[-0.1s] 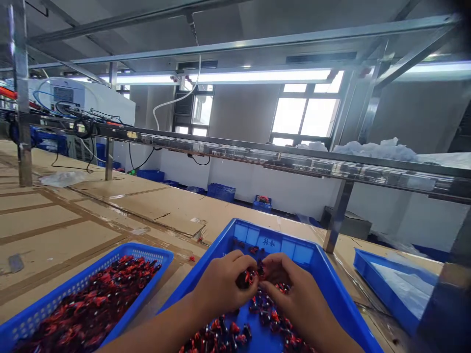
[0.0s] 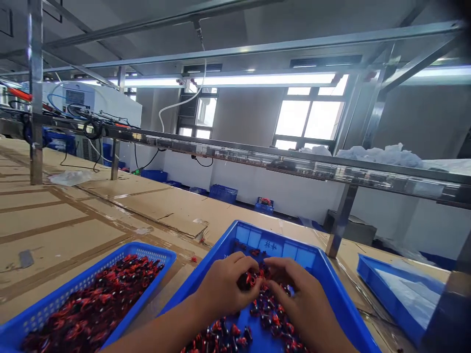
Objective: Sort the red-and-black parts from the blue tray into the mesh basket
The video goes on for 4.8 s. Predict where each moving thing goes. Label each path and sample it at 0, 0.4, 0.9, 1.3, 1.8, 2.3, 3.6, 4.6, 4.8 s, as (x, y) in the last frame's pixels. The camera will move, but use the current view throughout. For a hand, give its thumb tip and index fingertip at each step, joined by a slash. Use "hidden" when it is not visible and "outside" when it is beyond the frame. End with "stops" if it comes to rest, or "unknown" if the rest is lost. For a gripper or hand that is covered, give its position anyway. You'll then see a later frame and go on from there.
handful of red-and-black parts: (248, 280) (255, 296) (255, 288) (257, 286) (258, 294) (260, 297) (241, 287) (250, 288) (248, 280)
left hand: (255, 280)/(259, 273) (265, 303)/(263, 289) (260, 292)/(261, 284) (258, 295)/(260, 278) (265, 303)/(264, 293) (266, 307)/(268, 293) (256, 291)/(254, 289) (263, 308)/(259, 296) (259, 287)/(259, 283)
right hand: (268, 281)/(265, 265) (271, 279)/(270, 273) (254, 295)/(256, 285) (256, 296)/(253, 280) (266, 296)/(262, 285) (278, 301)/(280, 292) (233, 291)/(229, 284) (244, 258)/(244, 255) (257, 274)/(254, 270)

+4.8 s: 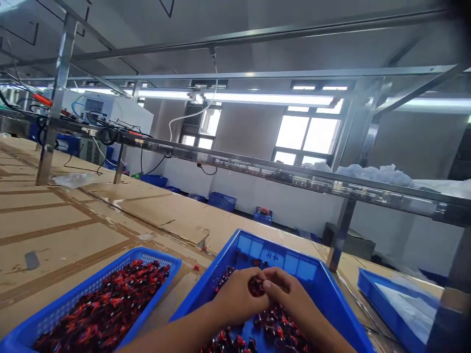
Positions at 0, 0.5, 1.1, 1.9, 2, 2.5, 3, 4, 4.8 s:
left hand: (268, 294)/(267, 290) (269, 293)/(272, 288) (269, 293)/(276, 263) (268, 287)/(270, 269) (267, 288)/(269, 269) (271, 298)/(266, 288) (261, 296)/(262, 296) (260, 288)/(261, 261) (261, 286)/(261, 264)
right hand: (266, 280)/(262, 277) (267, 285)/(259, 283) (270, 284)/(260, 274) (277, 272)/(273, 274) (285, 266)/(279, 273) (264, 273)/(271, 289) (268, 269)/(273, 287) (262, 284)/(262, 277) (287, 288)/(279, 284)

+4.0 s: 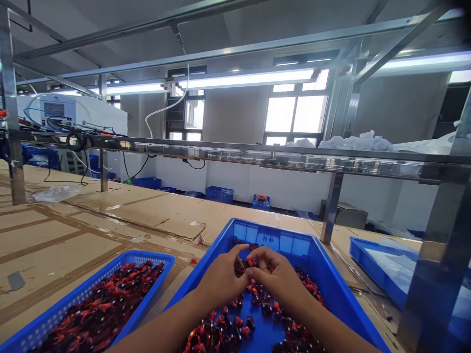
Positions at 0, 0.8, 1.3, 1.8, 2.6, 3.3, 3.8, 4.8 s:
handful of red-and-black parts: (241, 267) (240, 268) (242, 275) (247, 274) (244, 280) (242, 274) stops
small bunch of red-and-black parts: hidden (267, 273) (261, 275) (267, 273) (270, 273) (273, 272) (278, 267) (266, 263)
left hand: (249, 272)/(250, 247) (250, 270)/(249, 250) (245, 285)/(254, 254) (252, 285)/(257, 259) (248, 283)/(255, 249) (248, 275)/(257, 276) (246, 271)/(254, 271) (244, 251)/(248, 256)
right hand: (249, 269)/(249, 263) (268, 270)/(262, 267) (246, 282)/(245, 275) (260, 259)/(263, 271) (247, 274)/(246, 273) (265, 260)/(261, 260) (270, 245)/(267, 253) (252, 259)/(251, 257)

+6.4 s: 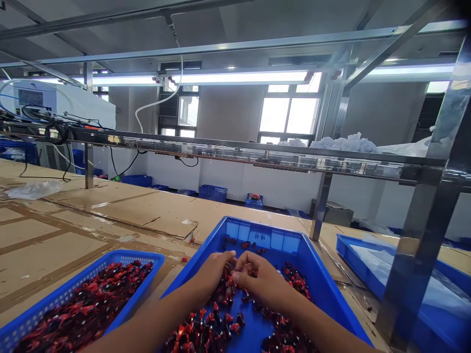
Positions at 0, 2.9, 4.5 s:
left hand: (235, 251)/(238, 271) (234, 268)/(234, 282) unknown
right hand: (233, 275)/(237, 274) (244, 250)/(240, 265) (232, 274)/(229, 283)

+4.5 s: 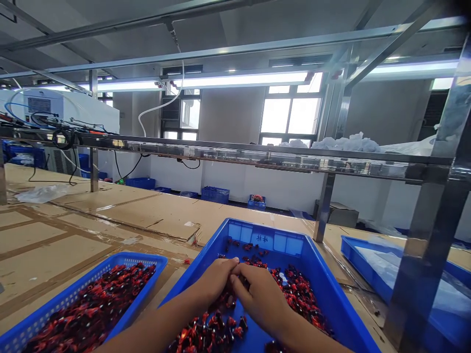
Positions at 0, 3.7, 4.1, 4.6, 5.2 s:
handful of red-and-black parts: hidden hidden (215, 271) (213, 265) (224, 273)
right hand: (234, 277)/(231, 285) (232, 283)/(226, 277) (208, 297)/(213, 300) (208, 321)/(195, 314) (241, 262)/(241, 277)

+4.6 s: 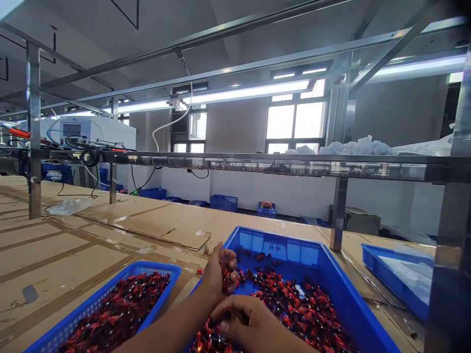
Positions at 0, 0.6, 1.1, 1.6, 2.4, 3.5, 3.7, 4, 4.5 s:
handful of red-and-black parts: (227, 275) (239, 283) (238, 296) (242, 288) (243, 291) (239, 298) (239, 299) (242, 287) (241, 293)
left hand: (226, 242)/(232, 257) (238, 249)/(251, 277) (237, 251)/(248, 282) (241, 254)/(251, 284) (250, 258)/(254, 298) unknown
right hand: (224, 333)/(211, 325) (255, 271)/(256, 288) (239, 315)/(239, 301) (257, 261)/(257, 278) (259, 259)/(260, 300) (244, 309)/(240, 307) (248, 298)/(237, 289) (253, 291)/(245, 274) (264, 272)/(267, 284)

